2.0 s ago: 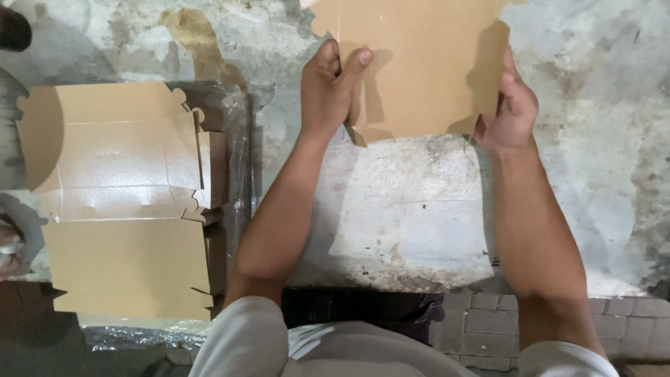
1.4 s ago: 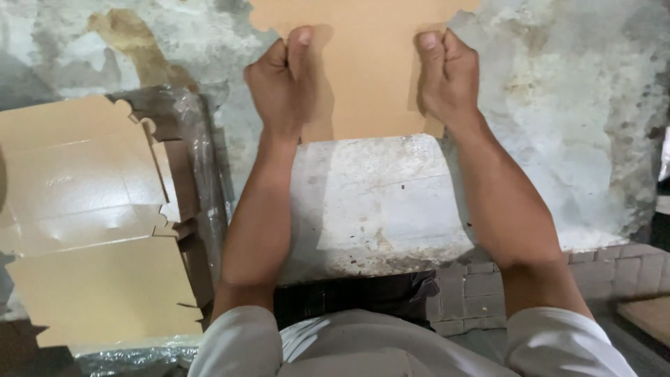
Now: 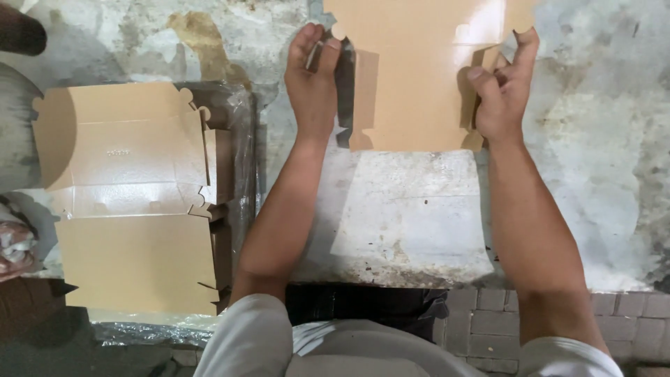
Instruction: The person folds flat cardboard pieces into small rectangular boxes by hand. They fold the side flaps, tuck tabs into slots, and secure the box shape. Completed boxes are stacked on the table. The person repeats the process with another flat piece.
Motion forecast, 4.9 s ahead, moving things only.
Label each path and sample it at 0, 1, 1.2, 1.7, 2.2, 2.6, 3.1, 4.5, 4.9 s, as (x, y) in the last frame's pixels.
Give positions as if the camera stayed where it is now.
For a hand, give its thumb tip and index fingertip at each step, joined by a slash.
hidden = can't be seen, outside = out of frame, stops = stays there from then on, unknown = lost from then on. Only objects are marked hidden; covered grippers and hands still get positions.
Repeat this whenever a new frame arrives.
brown cardboard box blank: (424, 37) (418, 42) (415, 48) (410, 49) (408, 58) (405, 73) (409, 102) (408, 125) (408, 124)
left hand: (331, 44)/(315, 26) (358, 52)/(353, 32) (358, 59)/(345, 48) (357, 63)/(350, 49) (293, 32)/(339, 18) (354, 63)/(363, 29) (362, 44)/(332, 84) (365, 54)/(353, 19) (327, 46)/(366, 60)
right hand: (477, 67)/(509, 25) (459, 76)/(494, 40) (468, 79)/(482, 43) (468, 58)/(470, 71) (455, 66)/(468, 78) (446, 78)/(461, 88) (544, 53)/(489, 15) (456, 65)/(470, 82) (466, 67)/(464, 51)

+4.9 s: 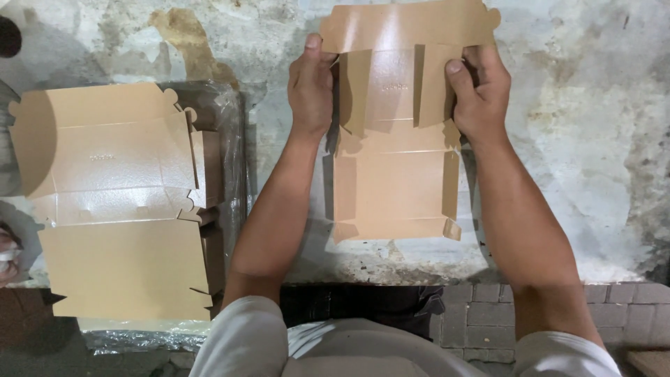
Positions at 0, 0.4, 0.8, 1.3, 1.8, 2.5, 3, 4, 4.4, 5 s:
brown cardboard box blank: (398, 120) (399, 128) (397, 130) (399, 135) (398, 150) (417, 88) (403, 13) (413, 40) (402, 38) (468, 42)
left hand: (313, 41)/(354, 55) (342, 44)/(353, 40) (323, 31)/(349, 61) (342, 42)/(324, 82) (353, 52)/(329, 88) (310, 28)/(324, 2) (413, 97)/(398, 45) (404, 102)/(404, 90) (410, 112)/(411, 109) (391, 80)/(385, 64)
right hand: (455, 61)/(453, 44) (448, 71)/(452, 46) (498, 61)/(471, 20) (473, 57)/(461, 31) (471, 64)/(476, 72) (547, 24)/(547, 48) (513, 48)/(530, 49) (472, 80)/(481, 69) (442, 86)/(455, 74) (440, 83)/(442, 81)

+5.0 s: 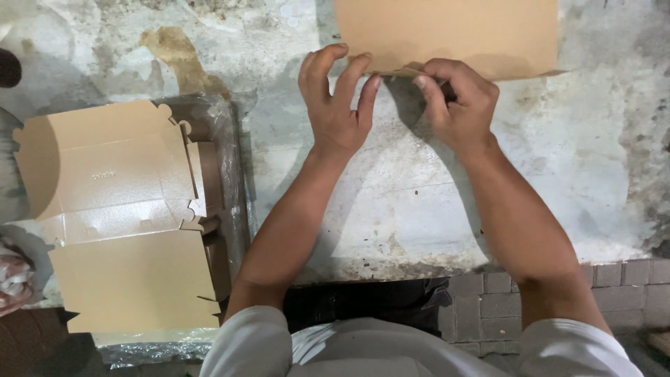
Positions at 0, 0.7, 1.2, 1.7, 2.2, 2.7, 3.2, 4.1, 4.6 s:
brown cardboard box blank: (445, 31) (353, 199) outside (347, 374) (355, 376) outside outside outside outside
left hand: (374, 75)/(367, 60) (324, 203)/(286, 229) outside outside outside/(326, 365) (334, 375)/outside outside outside outside
right hand: (423, 73)/(424, 72) (373, 179)/(370, 165) (372, 274)/(360, 253) (354, 304)/(347, 273) (345, 316)/(344, 276) (324, 350)/(324, 335) (428, 318)/(528, 168) (460, 315)/(431, 159) (616, 354)/(467, 310)

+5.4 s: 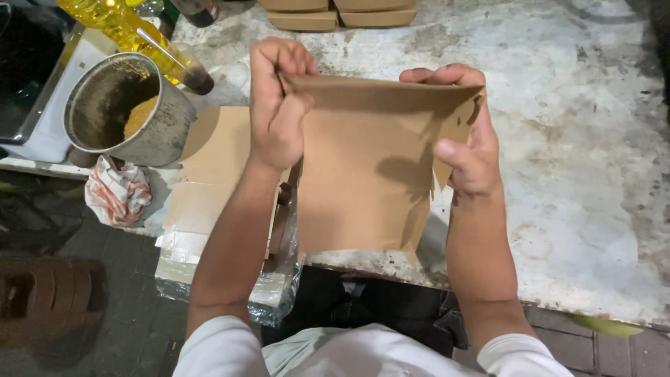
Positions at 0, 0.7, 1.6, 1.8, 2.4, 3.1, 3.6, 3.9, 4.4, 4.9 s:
brown cardboard box blank: (368, 162) (327, 118) (357, 164) (352, 176) (345, 198) (335, 204) (345, 193) (350, 178) (350, 174) (349, 188)
left hand: (306, 105)/(291, 76) (386, 138)/(400, 112) (384, 135)/(389, 116) (380, 133)/(387, 114) (380, 135)/(380, 120) (377, 134)/(378, 121) (371, 121)/(374, 119) (360, 115)/(365, 110) (352, 116)/(355, 114) (351, 117)/(351, 116)
right hand: (437, 142)/(440, 80) (438, 119)/(405, 94) (396, 145)/(426, 117) (402, 131)/(394, 133) (405, 139)/(394, 152) (393, 142)/(381, 153) (397, 149)/(406, 109) (392, 138)/(400, 121) (383, 138)/(387, 121) (376, 137)/(371, 133)

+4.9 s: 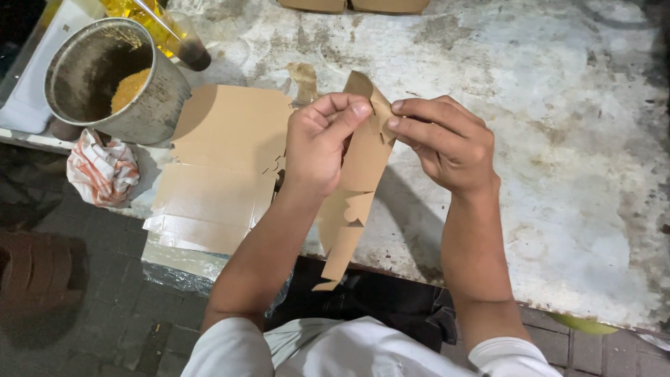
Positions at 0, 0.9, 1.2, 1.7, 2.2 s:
brown cardboard box blank: (358, 180) (353, 194) (365, 198) (364, 146) (365, 162)
left hand: (365, 106)/(364, 104) (353, 106)/(355, 104) (354, 103)/(359, 99) (382, 125)/(371, 105) (392, 126)/(378, 100)
right hand: (393, 128)/(387, 124) (387, 140)/(372, 140) (381, 136)/(374, 127) (400, 110)/(402, 97) (413, 109)/(398, 93)

